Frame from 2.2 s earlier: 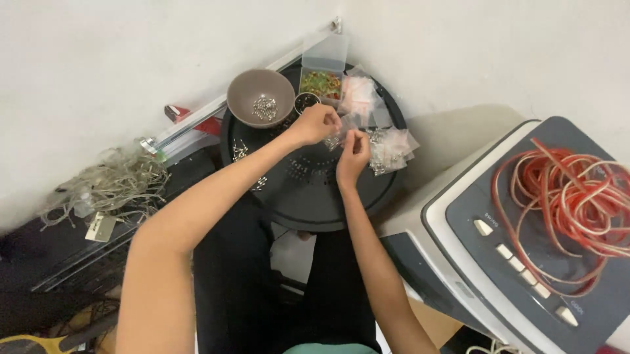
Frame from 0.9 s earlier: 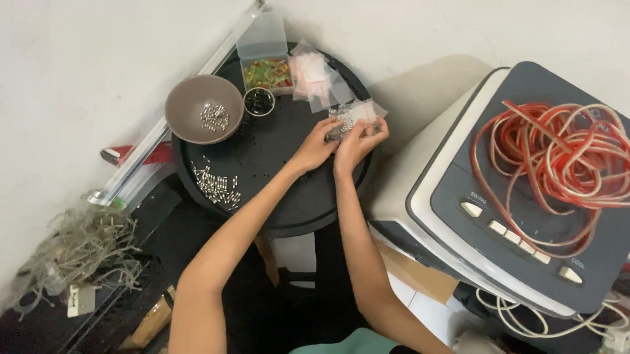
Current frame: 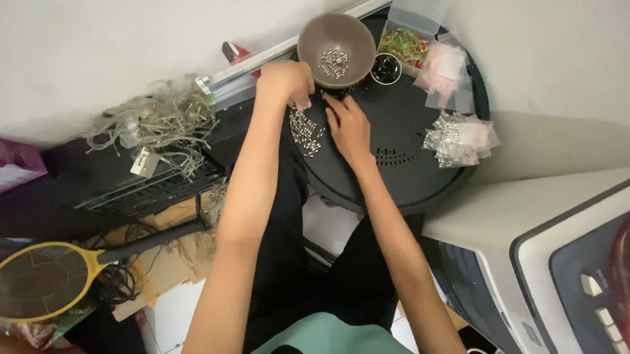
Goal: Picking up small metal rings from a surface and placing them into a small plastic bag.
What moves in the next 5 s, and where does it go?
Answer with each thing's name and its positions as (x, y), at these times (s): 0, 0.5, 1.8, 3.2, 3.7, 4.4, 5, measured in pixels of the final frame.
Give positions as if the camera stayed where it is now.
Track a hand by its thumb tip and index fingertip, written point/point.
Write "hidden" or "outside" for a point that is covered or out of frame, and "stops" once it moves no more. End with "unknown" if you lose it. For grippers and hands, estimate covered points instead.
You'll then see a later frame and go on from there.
small silver metal piece: (323, 95) (321, 97) (326, 100) (397, 114) (394, 116) (394, 117) hidden
left hand: (300, 106)/(303, 101) (288, 89)/(288, 87) (293, 105)/(294, 98) (384, 109)/(376, 107) (387, 111)/(377, 111) (386, 110)/(379, 117) (357, 104)/(346, 113)
right hand: (329, 112)/(327, 97) (323, 100)/(324, 100) (328, 102)/(329, 103) (403, 115)/(403, 117) (399, 118)/(400, 118) (402, 125)/(401, 111) (398, 118)/(396, 113)

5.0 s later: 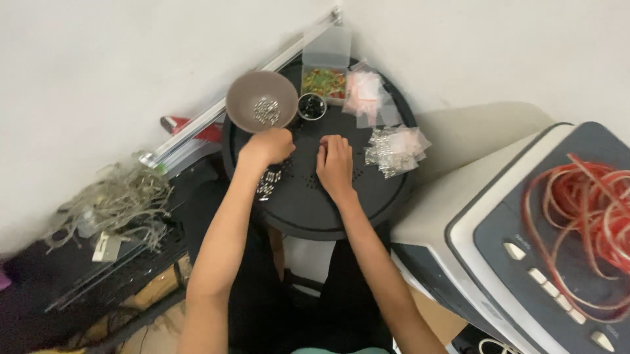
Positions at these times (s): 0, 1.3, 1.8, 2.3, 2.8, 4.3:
small silver metal piece: hidden hidden (305, 157) (321, 140) (320, 142) hidden
left hand: (287, 143)/(280, 153) (231, 149)/(241, 150) (296, 155)/(293, 162) (317, 140)/(315, 146) (315, 146)/(316, 144) (312, 150)/(322, 138)
right hand: (324, 147)/(320, 143) (269, 147)/(267, 149) (328, 141)/(328, 139) (333, 143)/(334, 140) (327, 152)/(329, 136) (328, 148)/(329, 141)

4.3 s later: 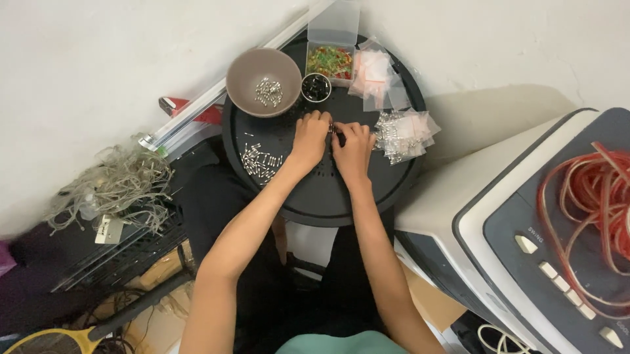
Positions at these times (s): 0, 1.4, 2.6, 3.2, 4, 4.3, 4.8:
small silver metal piece: hidden hidden hidden hidden (280, 168) (282, 165) (332, 131)
small silver metal piece: hidden hidden hidden hidden hidden (273, 141) (317, 135)
left hand: (317, 136)/(328, 124) (327, 135)/(327, 125) (323, 129)/(320, 117) (275, 133)/(273, 136) (244, 131)/(250, 132) (258, 137)/(260, 142) (307, 134)/(307, 141)
right hand: (334, 134)/(335, 127) (338, 135)/(337, 125) (338, 129)/(336, 122) (284, 157)/(284, 158) (283, 162)/(281, 165) (287, 164)/(285, 166) (336, 132)/(333, 134)

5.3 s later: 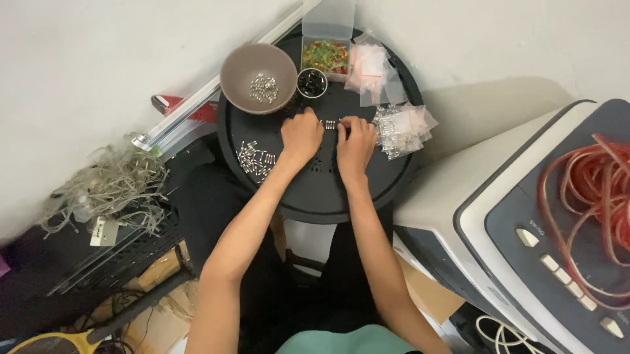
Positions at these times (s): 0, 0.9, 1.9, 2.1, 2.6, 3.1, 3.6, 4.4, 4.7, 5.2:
small silver metal piece: hidden hidden hidden hidden hidden hidden hidden (261, 167) (261, 167) (272, 159)
left hand: (315, 124)/(310, 124) (319, 121)/(315, 125) (323, 130)/(319, 126) (324, 131)/(320, 127) (324, 131)/(319, 126) (321, 140)/(317, 126) (279, 138)/(273, 138) (238, 134)/(245, 132) (239, 135)/(245, 130) (270, 141)/(265, 139)
right hand: (339, 125)/(341, 125) (341, 128)/(338, 122) (337, 128)/(338, 122) (336, 128)/(338, 122) (331, 127)/(338, 123) (326, 126)/(333, 122) (282, 151)/(282, 152) (265, 165)/(265, 169) (265, 164)/(268, 170) (274, 160)/(274, 163)

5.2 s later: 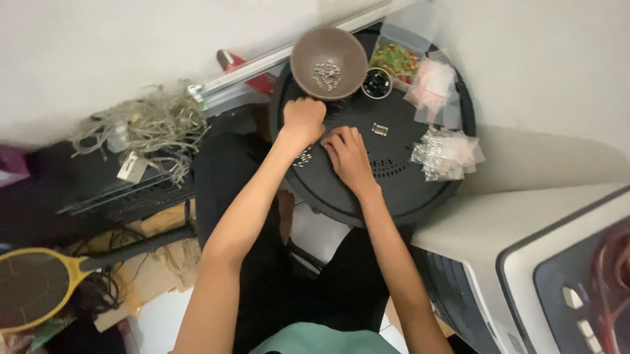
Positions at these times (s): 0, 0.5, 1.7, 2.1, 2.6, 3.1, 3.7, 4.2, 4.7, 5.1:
small silver metal piece: (322, 141) (397, 125) (393, 129) stops
small silver metal piece: hidden (365, 120) (376, 123) stops
left hand: (318, 124)/(314, 120) (366, 121)/(359, 115) (377, 124)/(375, 122) (377, 125)/(375, 123) (378, 124)/(377, 124) (379, 126)/(375, 124) (355, 126)/(349, 126) (303, 106)/(308, 104) (297, 108)/(308, 108) (301, 113)/(314, 114)
right hand: (323, 143)/(323, 145) (404, 126)/(406, 125) (401, 127)/(404, 124) (398, 128)/(404, 125) (392, 126)/(403, 125) (385, 126)/(402, 124) (375, 122)/(380, 118) (324, 143)/(320, 143) (324, 143)/(320, 144) (326, 142)/(326, 145)

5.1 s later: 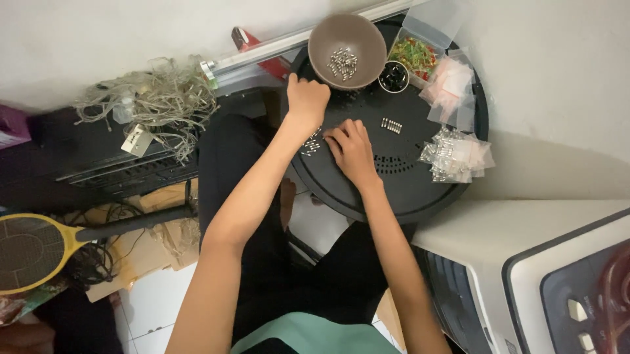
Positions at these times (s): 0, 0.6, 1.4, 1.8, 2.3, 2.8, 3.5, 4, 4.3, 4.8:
small silver metal piece: (323, 136) (373, 127) (415, 127) stops
small silver metal piece: hidden (359, 123) (391, 119) stops
left hand: (304, 104)/(317, 105) (355, 118)/(348, 118) (388, 118)/(381, 113) (380, 118)/(379, 112) (382, 120)/(382, 114) (384, 121)/(384, 115) (383, 122)/(386, 118) (382, 119)/(391, 115) (386, 123)/(392, 116) (390, 128)/(398, 114)
right hand: (326, 135)/(327, 138) (375, 126)/(373, 127) (418, 126)/(417, 126) (413, 134)/(418, 122) (411, 136)/(419, 121) (410, 135)/(414, 125) stops

